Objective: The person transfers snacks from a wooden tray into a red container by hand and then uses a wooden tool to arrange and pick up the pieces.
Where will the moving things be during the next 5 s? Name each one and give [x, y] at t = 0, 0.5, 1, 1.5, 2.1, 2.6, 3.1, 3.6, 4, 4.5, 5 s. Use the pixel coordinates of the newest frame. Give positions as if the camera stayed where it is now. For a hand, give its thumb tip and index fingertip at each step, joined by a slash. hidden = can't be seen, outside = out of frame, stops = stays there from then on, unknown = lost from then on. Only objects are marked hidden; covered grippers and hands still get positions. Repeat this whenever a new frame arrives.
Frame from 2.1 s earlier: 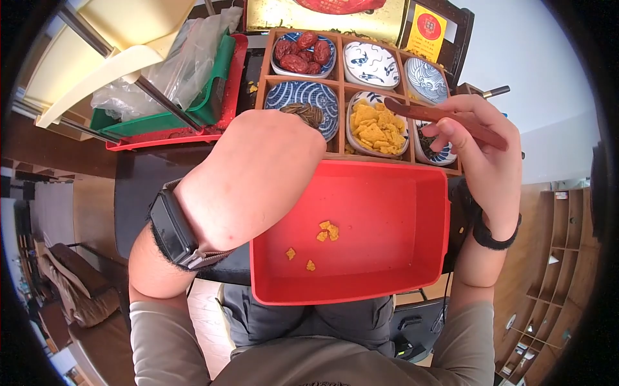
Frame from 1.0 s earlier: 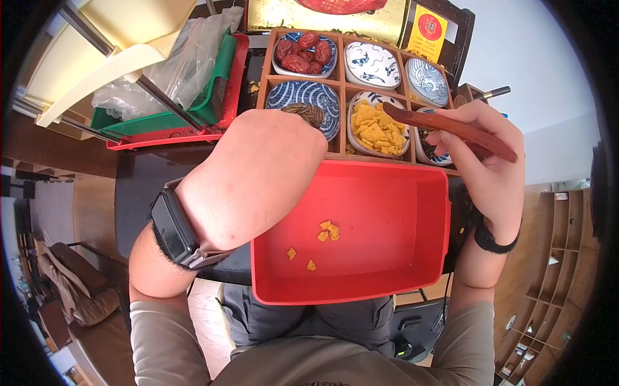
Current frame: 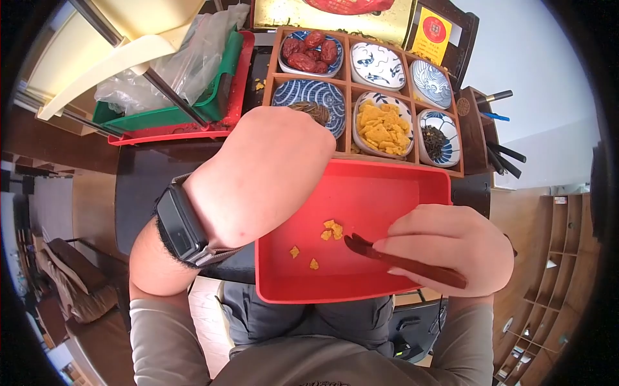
wooden tongs: [404, 262] [405, 240] [382, 255] [375, 253] [379, 253] [433, 218] [457, 139] [444, 146] [448, 146] [422, 250] [382, 261]
yellow corn flake: [337, 228] [337, 228] [337, 228] [337, 229] [341, 227] [366, 188] hidden hidden hidden hidden hidden
right hand: [400, 270]/[383, 242] [406, 252]/[392, 231] [390, 262]/[380, 251] [380, 261]/[372, 247] [390, 265]/[371, 241] [437, 235]/[430, 202] [450, 151]/[445, 131] [436, 154]/[434, 133] [441, 150]/[436, 136] [418, 252]/[419, 239] [396, 271]/[383, 261]

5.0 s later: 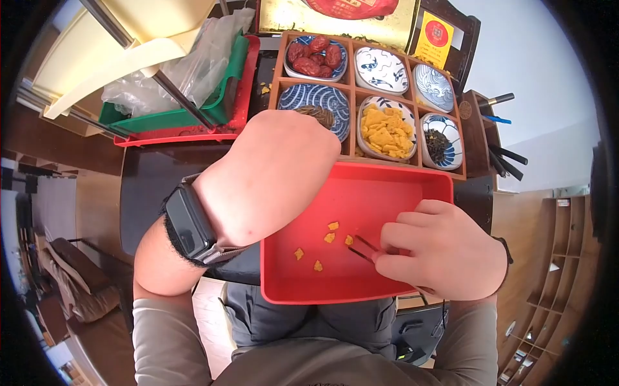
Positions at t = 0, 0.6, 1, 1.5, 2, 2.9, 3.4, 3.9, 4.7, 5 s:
wooden tongs: [385, 262] [379, 263] [377, 263] [412, 254] [465, 173] [457, 167] [404, 249] [375, 243] [369, 244] [376, 245]
yellow corn flake: [349, 240] [348, 240] [348, 241] [360, 219] hidden hidden hidden hidden hidden hidden
right hand: [399, 272]/[386, 263] [389, 268]/[386, 263] [391, 274]/[380, 261] [415, 267]/[410, 247] [469, 187]/[469, 160] [460, 176]/[459, 154] [413, 258]/[407, 246] [395, 260]/[382, 250] [382, 252]/[371, 242] [387, 250]/[381, 240]

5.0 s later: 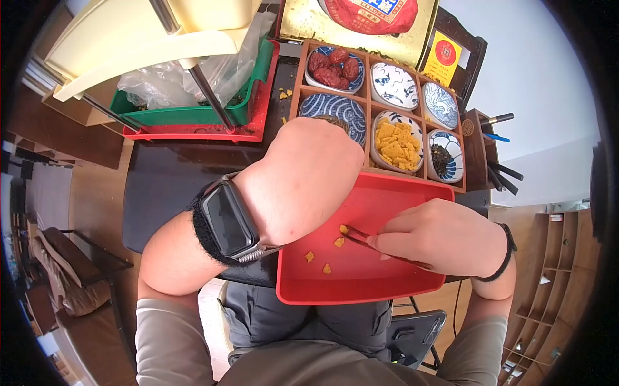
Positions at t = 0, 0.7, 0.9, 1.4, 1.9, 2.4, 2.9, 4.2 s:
wooden tongs: [387, 249] [392, 248] [427, 242] [453, 180] [466, 189] [437, 251] [410, 269] [380, 270]
yellow corn flake: [343, 229] [353, 226] [367, 212] hidden hidden hidden hidden hidden
right hand: [397, 253]/[391, 245] [401, 259]/[397, 246] [429, 250]/[418, 230] [454, 194]/[445, 166] [454, 208]/[460, 177] [422, 270]/[428, 230] [416, 278]/[401, 261] [391, 276]/[386, 270]

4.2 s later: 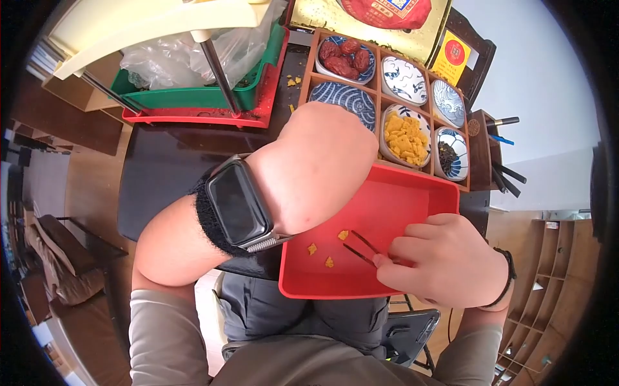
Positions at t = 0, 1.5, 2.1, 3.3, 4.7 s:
wooden tongs: [387, 264] [382, 259] [383, 258] [482, 174] [445, 273]
yellow corn flake: [343, 234] [345, 228] [345, 228] [439, 143] hidden
right hand: [397, 271]/[393, 265] [394, 270]/[370, 248] [396, 272]/[378, 256] [476, 172]/[468, 163] [440, 300]/[451, 278]

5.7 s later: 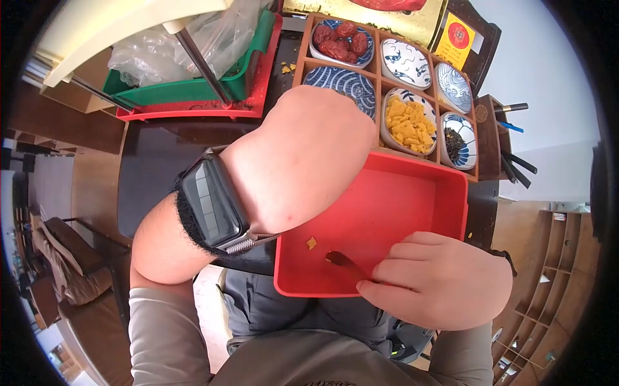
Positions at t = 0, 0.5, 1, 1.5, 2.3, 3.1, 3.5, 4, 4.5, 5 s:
wooden tongs: [371, 287] [370, 284] [387, 265] [409, 243] [413, 244] [401, 257] [399, 255] [426, 250] [480, 177] [476, 187]
yellow corn flake: [328, 259] [337, 252] [348, 244] [367, 229] [367, 229] [367, 231] [365, 228] [374, 214] hidden hidden
right hand: [392, 304]/[379, 290] [388, 301]/[374, 287] [397, 280]/[386, 261] [415, 268]/[400, 245] [419, 261]/[416, 247] [410, 268]/[401, 256] [410, 266]/[401, 254] [432, 264]/[426, 243] [485, 194]/[484, 167] [479, 203]/[480, 182]

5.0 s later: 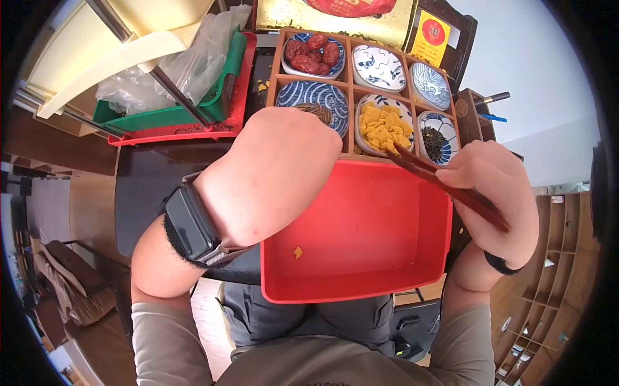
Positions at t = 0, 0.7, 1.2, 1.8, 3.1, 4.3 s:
wooden tongs: [451, 185] [354, 285] [325, 287] [317, 283] [311, 273] [336, 269]
yellow corn flake: [297, 252] [297, 252] [297, 252] [297, 252] [285, 243] [300, 238]
right hand: [456, 201]/[453, 180] [363, 294]/[369, 292] [341, 295]/[329, 285] [328, 295]/[323, 285] [332, 287]/[319, 276] [355, 286]/[339, 272]

